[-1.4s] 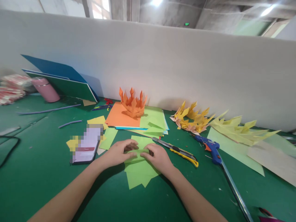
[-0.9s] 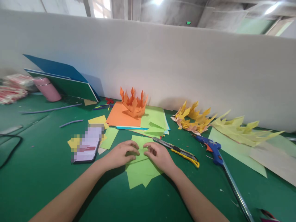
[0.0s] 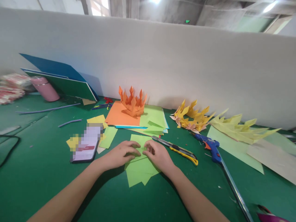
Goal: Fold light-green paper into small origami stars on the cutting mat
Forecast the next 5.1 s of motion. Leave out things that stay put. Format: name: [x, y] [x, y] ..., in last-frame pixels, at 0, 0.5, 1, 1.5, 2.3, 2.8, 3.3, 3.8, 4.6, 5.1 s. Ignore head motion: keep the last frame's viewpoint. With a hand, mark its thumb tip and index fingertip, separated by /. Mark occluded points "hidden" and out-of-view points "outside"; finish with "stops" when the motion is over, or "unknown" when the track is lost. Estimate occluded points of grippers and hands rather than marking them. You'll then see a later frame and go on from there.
yellow utility knife: [176, 149] [176, 149] [176, 149] [176, 149] [176, 149] [176, 149] [176, 149] [169, 152] [169, 154] [171, 157]
right hand: [144, 152]/[144, 149] [149, 160]/[142, 160] [147, 162]/[140, 160] [139, 165]/[132, 164] [139, 164]/[129, 163] [154, 160]/[146, 160] [169, 148]/[165, 141] [164, 153]/[155, 149] [162, 155]/[153, 153] [163, 157]/[154, 155]

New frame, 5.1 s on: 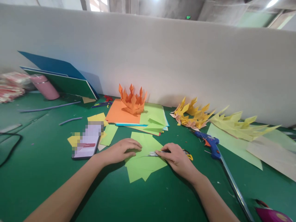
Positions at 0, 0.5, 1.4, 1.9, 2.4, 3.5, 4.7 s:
yellow utility knife: [171, 154] [168, 156] [161, 157] [156, 158] [153, 159] [175, 144] [175, 144]
folded light-green paper: [144, 149] [144, 149] [143, 148] [143, 148] [143, 148] [145, 146] [169, 127]
right hand: [163, 154]/[154, 152] [160, 156]/[151, 153] [153, 158]/[145, 156] [147, 159]/[141, 157] [145, 160]/[138, 158] [151, 155]/[146, 142] [155, 151]/[149, 144]

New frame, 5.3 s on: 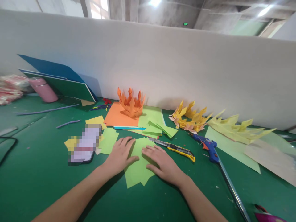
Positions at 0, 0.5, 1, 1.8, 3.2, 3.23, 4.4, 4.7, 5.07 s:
light-green paper sheet: [143, 160] [143, 160] [145, 160] [143, 160] [147, 164] [147, 164] [147, 166] [147, 175] [147, 178]
left hand: [138, 156]/[135, 141] [136, 153]/[142, 140] [137, 143]/[135, 139] [143, 150]/[143, 149] [143, 157]/[146, 150] [143, 158]/[146, 150] [140, 153]/[142, 152] [143, 159]/[148, 159] [143, 162]/[150, 161]
right hand: [146, 166]/[139, 153] [148, 159]/[147, 141] [154, 153]/[152, 141] [142, 170]/[136, 153] [143, 152]/[142, 152] [143, 152]/[142, 152] [142, 154]/[145, 155] [147, 147]/[148, 151] [148, 147]/[152, 152]

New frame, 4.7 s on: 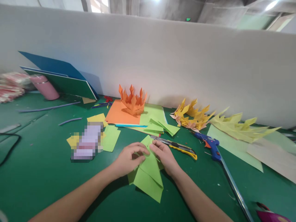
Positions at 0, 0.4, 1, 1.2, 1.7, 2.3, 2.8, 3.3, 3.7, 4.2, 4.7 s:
light-green paper sheet: [149, 171] [149, 174] [150, 175] [151, 175] [150, 176] [150, 165] [150, 163] [140, 149] [144, 140] [152, 144] [141, 161]
left hand: [145, 157]/[149, 156] [145, 159]/[152, 159] [144, 161]/[153, 160] [144, 162]/[153, 160] [143, 163]/[154, 160] [141, 155]/[149, 148] [142, 157]/[150, 144] [131, 139]/[132, 127] [133, 137]/[130, 126] [142, 146]/[137, 139] [134, 133]/[138, 133]
right hand: [149, 144]/[150, 148] [150, 145]/[154, 149] [151, 143]/[152, 149] [151, 144]/[154, 149] [150, 145]/[154, 149] [148, 143]/[150, 146] [147, 145]/[149, 150] [150, 146]/[153, 151] [154, 141]/[150, 138] [147, 149]/[147, 144] [146, 156]/[140, 156]

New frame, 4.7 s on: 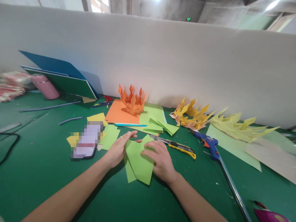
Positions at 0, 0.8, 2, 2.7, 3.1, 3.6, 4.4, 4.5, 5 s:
light-green paper sheet: [140, 160] [142, 159] [140, 158] [139, 154] stops
left hand: [133, 132]/[137, 132] [137, 141]/[132, 133] [134, 168]/[140, 139] [130, 166]/[139, 141] [137, 145]/[139, 147] [135, 158]/[139, 154] stops
right hand: [145, 154]/[139, 155] [150, 160]/[139, 160] [155, 159]/[143, 159] [144, 153]/[145, 156] [143, 153]/[146, 158] [142, 153]/[146, 155] [144, 155]/[148, 154] [145, 155]/[148, 156] [148, 156]/[152, 156]

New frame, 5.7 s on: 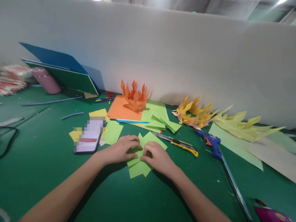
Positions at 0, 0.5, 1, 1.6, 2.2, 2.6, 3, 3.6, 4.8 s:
yellow utility knife: [176, 142] [176, 142] [176, 142] [170, 144] [172, 143] [168, 145] [170, 148] [170, 147] [170, 152]
left hand: [137, 156]/[142, 151] [135, 153]/[140, 151] [138, 162]/[142, 151] [136, 157]/[141, 154] [141, 164]/[142, 153] [139, 168]/[143, 155] [141, 152]/[143, 150] [139, 148]/[143, 150] [138, 149]/[142, 150]
right hand: [140, 158]/[146, 159] [128, 167]/[135, 166] [160, 141]/[161, 139] [169, 145]/[162, 140] [170, 144]/[161, 139] [167, 147]/[157, 143] [162, 148]/[156, 147] [164, 148]/[152, 149] [163, 153]/[152, 153]

